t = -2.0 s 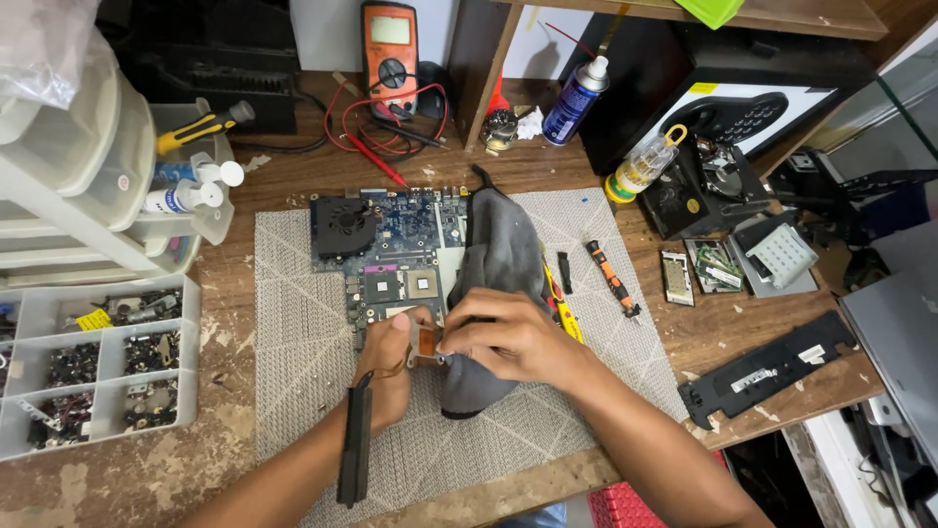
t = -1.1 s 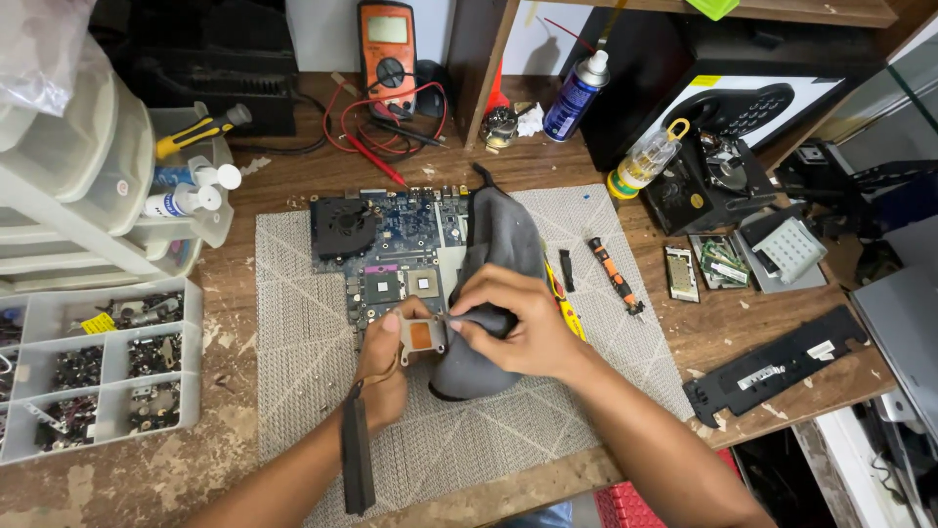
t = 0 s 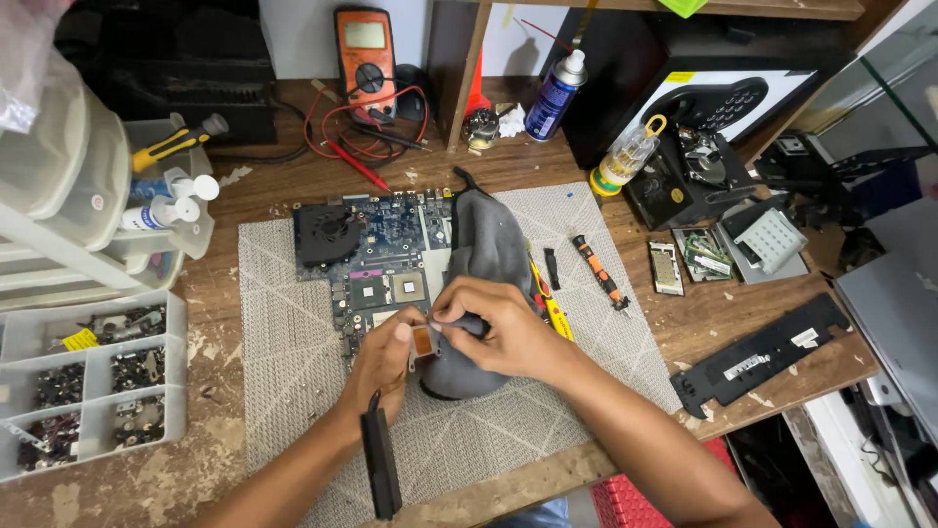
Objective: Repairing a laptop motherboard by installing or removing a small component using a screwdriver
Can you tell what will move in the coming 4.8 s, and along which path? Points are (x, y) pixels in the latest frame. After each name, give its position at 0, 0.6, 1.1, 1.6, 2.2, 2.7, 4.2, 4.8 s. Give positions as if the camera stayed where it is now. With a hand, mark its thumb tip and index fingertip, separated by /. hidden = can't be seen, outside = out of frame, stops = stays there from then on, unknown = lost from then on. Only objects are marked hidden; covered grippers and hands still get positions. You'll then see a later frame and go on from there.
laptop heatsink with copper pipe and black fins: (419, 348) (407, 341) (419, 345) (417, 335) (404, 341) (413, 345) (387, 326) (389, 328)
left hand: (409, 329)/(434, 350) (396, 309)/(433, 331) (408, 324)/(433, 345) (414, 319)/(439, 328) (389, 304)/(427, 323) (399, 317)/(427, 342) (350, 310)/(421, 304) (351, 315)/(422, 304)
right hand: (436, 326)/(444, 326) (438, 323)/(439, 319) (436, 322)/(432, 318) (440, 302)/(451, 298) (439, 321)/(439, 325) (441, 328)/(449, 328) (436, 333)/(423, 311) (442, 334)/(420, 326)

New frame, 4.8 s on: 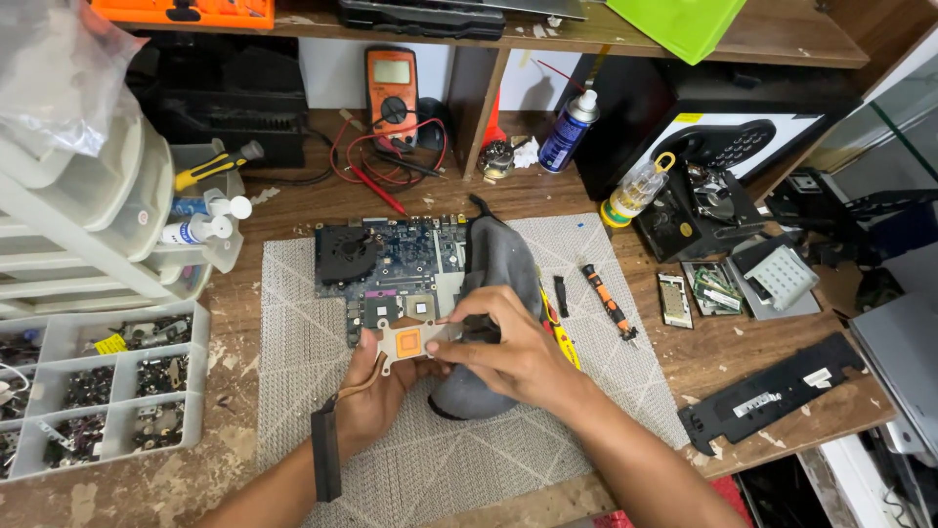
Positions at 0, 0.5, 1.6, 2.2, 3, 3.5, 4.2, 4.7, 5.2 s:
laptop heatsink with copper pipe and black fins: (400, 346) (401, 349) (424, 346) (435, 339) stops
grey cleaning cloth: (497, 279) (497, 276) (491, 343) stops
small yellow-handled brush: (545, 302) (545, 302) hidden (542, 310) (536, 290) (486, 319) (488, 321) (488, 303) (481, 319)
left hand: (364, 332)/(432, 324) (368, 336)/(432, 330) (400, 346)/(445, 318) (439, 342)/(454, 307) (439, 339)/(457, 304) (436, 345)/(451, 324) (437, 342)/(455, 321) (441, 347)/(455, 326) (441, 344)/(460, 320)
right hand: (451, 354)/(431, 345) (445, 355)/(442, 332) (508, 293)/(510, 292) (551, 327)/(546, 315) (532, 297)/(524, 300) (476, 325)/(487, 329) (487, 327)/(504, 325) (482, 305)/(495, 313) (481, 323)/(498, 321)

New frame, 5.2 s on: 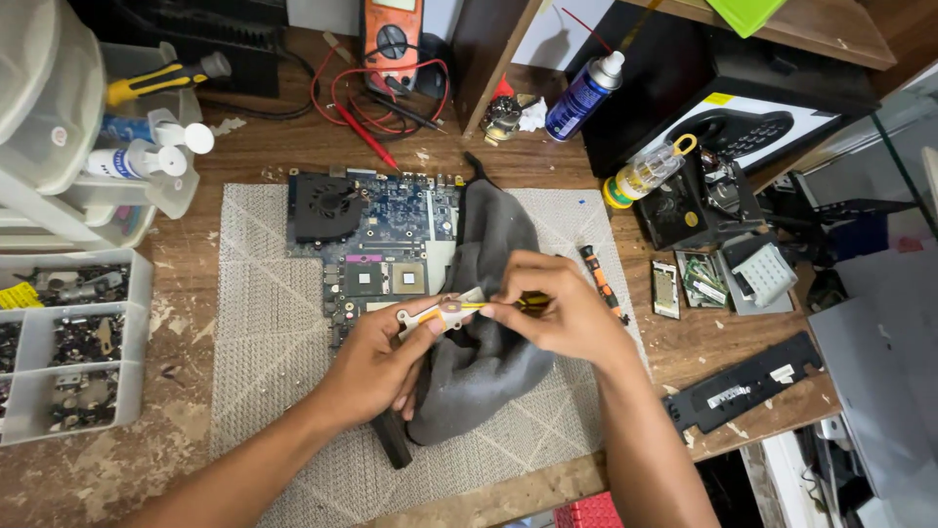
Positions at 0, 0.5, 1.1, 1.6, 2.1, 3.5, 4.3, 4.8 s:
small yellow-handled brush: (487, 305) (483, 296) (483, 311) (482, 323) (518, 321) (500, 302) (511, 298) (485, 302)
left hand: (437, 328)/(457, 301) (430, 320)/(444, 293) (426, 318)/(442, 287) (423, 322)/(441, 288) (433, 343)/(449, 291) (438, 335)/(451, 290) (433, 333)/(445, 292) (432, 329)/(444, 294)
right hand: (484, 309)/(504, 308) (477, 295)/(495, 304) (482, 312)/(504, 314) (476, 323)/(499, 325) (506, 332)/(533, 323) (495, 305)/(524, 312) (500, 297)/(525, 303) (474, 305)/(500, 309)

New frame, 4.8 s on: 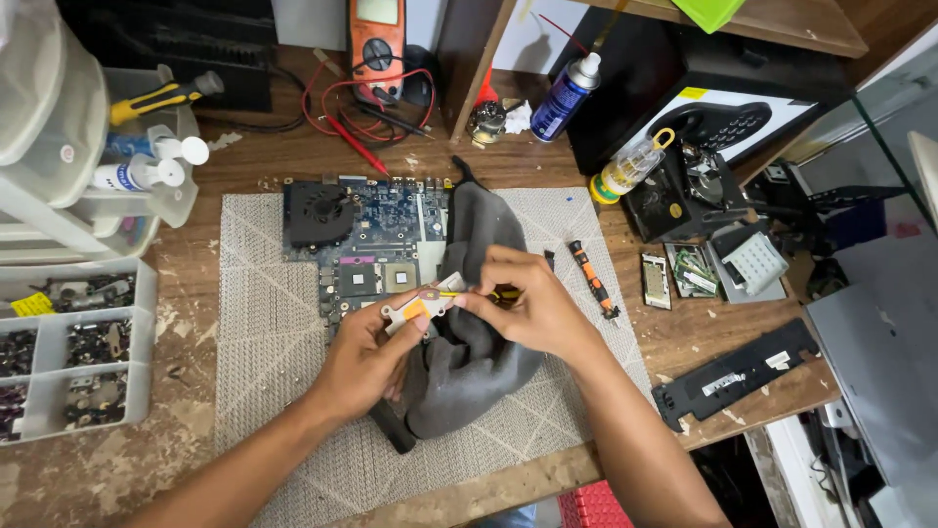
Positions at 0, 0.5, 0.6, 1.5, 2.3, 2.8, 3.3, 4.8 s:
laptop heatsink with copper pipe and black fins: (409, 312) (408, 312) (399, 310) (403, 318) (400, 324) (401, 327) (399, 326) (390, 332)
grey cleaning cloth: (472, 326) (472, 326) (472, 326) (472, 326) (472, 326) (466, 292) (479, 290) (483, 264)
small yellow-handled brush: (469, 295) (467, 288) (490, 275) hidden hidden (531, 318) stops
left hand: (421, 324)/(433, 292) (420, 324)/(429, 293) (419, 322)/(426, 288) (417, 336)/(423, 292) (407, 337)/(420, 312) (392, 342)/(420, 306) (397, 330)/(420, 304) (400, 347)/(415, 284)
right hand: (460, 300)/(485, 303) (453, 289)/(479, 296) (477, 273)/(490, 287) (470, 282)/(466, 249) (430, 313)/(423, 290) (441, 396)/(436, 384) (487, 358)/(477, 358) (452, 342)/(444, 333)

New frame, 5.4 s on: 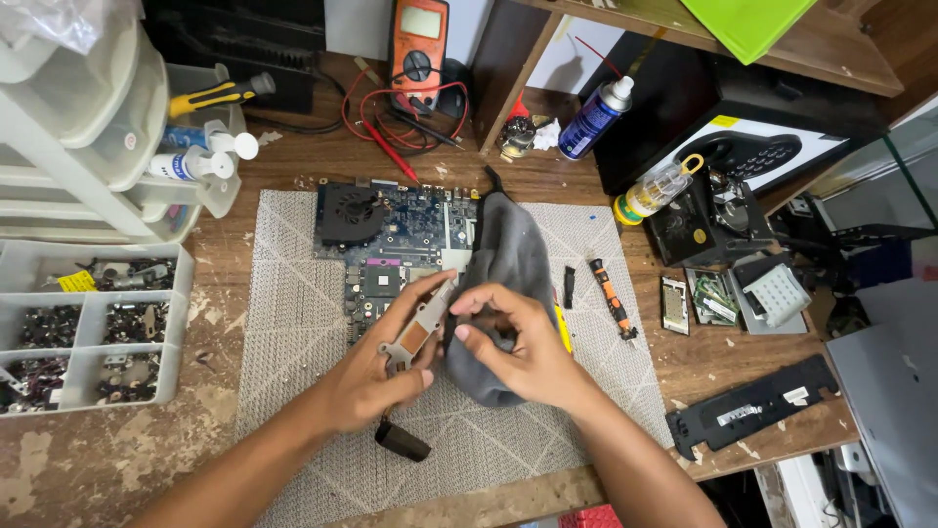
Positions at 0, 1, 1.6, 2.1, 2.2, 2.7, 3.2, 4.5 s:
laptop heatsink with copper pipe and black fins: (407, 345) (416, 358) (413, 367) stops
left hand: (437, 375)/(457, 278) (410, 336)/(443, 325) (403, 322)/(440, 322) (407, 317)/(443, 325) (406, 321)/(441, 330) (406, 320)/(443, 328) (401, 317)/(440, 327) (400, 319)/(448, 331)
right hand: (460, 329)/(452, 311) (430, 351)/(444, 349) (427, 358)/(461, 367) (430, 356)/(468, 372) (439, 345)/(474, 359) (434, 342)/(474, 354) (432, 352)/(474, 363) (430, 341)/(480, 358)

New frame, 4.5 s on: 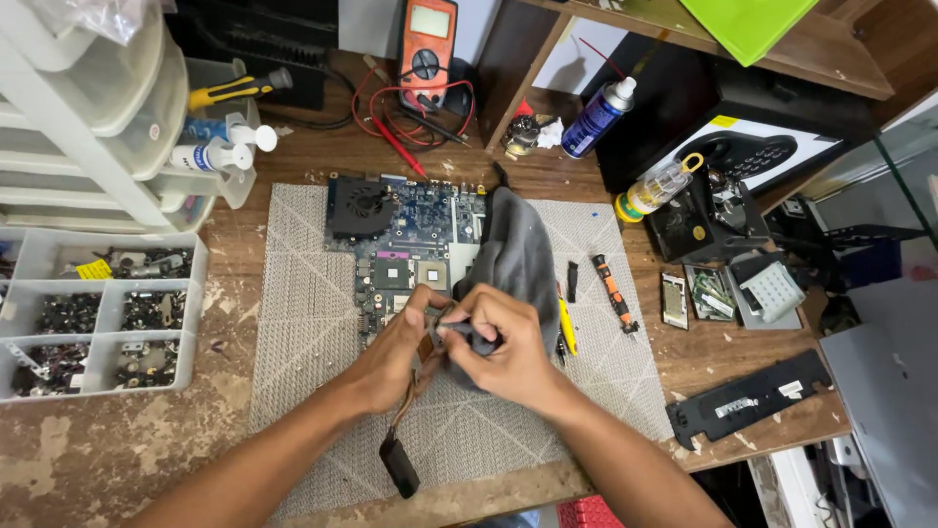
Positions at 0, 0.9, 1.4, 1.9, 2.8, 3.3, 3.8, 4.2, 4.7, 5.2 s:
left hand: (414, 307)/(456, 321) (419, 313)/(455, 315) (426, 311)/(456, 317) (433, 314)/(461, 318) (429, 311)/(459, 314) (428, 312)/(462, 319) (429, 305)/(462, 314) (418, 314)/(454, 320) (426, 305)/(457, 309) (422, 315)/(448, 315)
right hand: (441, 330)/(491, 345) (439, 335)/(488, 345) (449, 327)/(491, 334) (441, 333)/(486, 338) (444, 329)/(485, 338) (441, 332)/(487, 339) (441, 334)/(484, 339) (450, 315)/(489, 320) stops

